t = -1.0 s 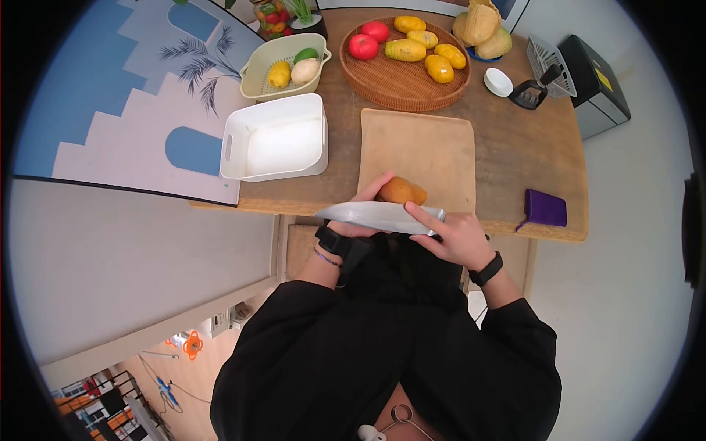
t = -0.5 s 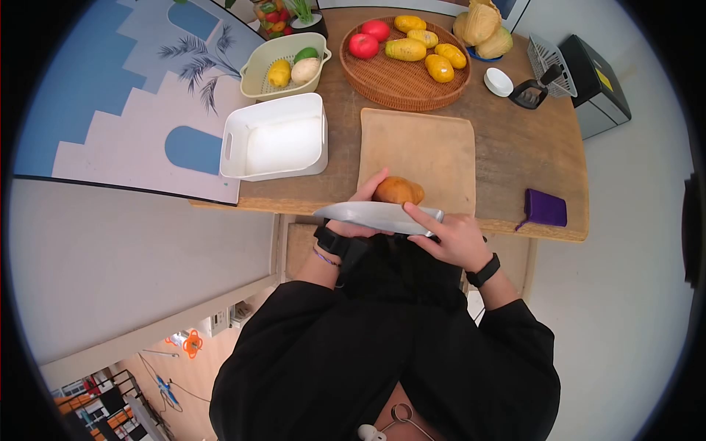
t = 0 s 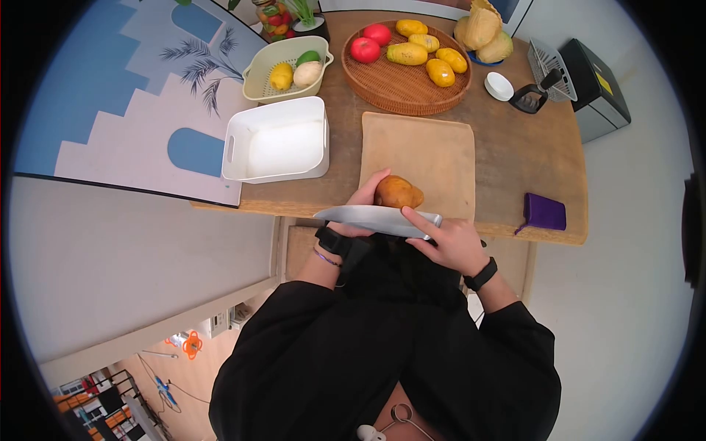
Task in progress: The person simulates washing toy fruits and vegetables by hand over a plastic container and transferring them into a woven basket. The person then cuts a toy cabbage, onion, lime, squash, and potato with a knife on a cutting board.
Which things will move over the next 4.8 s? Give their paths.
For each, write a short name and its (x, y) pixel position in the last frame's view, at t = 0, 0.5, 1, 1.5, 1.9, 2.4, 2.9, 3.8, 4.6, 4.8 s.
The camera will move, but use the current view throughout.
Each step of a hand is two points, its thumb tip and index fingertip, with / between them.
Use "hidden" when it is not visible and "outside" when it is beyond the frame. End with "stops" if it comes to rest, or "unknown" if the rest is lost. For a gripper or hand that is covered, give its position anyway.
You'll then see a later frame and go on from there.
large kitchen knife: (385, 220) (386, 214) (385, 220) (385, 219) (384, 218) (387, 217) (385, 219) (385, 209) (387, 197) (387, 187)
left hand: (386, 168)/(404, 185) (385, 171)/(404, 189) (387, 179)/(402, 191) (387, 181)/(408, 193) (385, 177)/(407, 196) (387, 178)/(409, 201) (388, 177)/(405, 196) (377, 178)/(405, 185) (369, 172)/(400, 175) (365, 172)/(396, 172)
right hand: (412, 240)/(404, 210) (413, 237)/(405, 205) (413, 241)/(404, 208) (412, 242)/(404, 209) (412, 243)/(404, 210) (414, 240)/(407, 206) (410, 243)/(404, 210) (407, 238)/(406, 201) (403, 231)/(409, 193) (401, 226)/(410, 187)

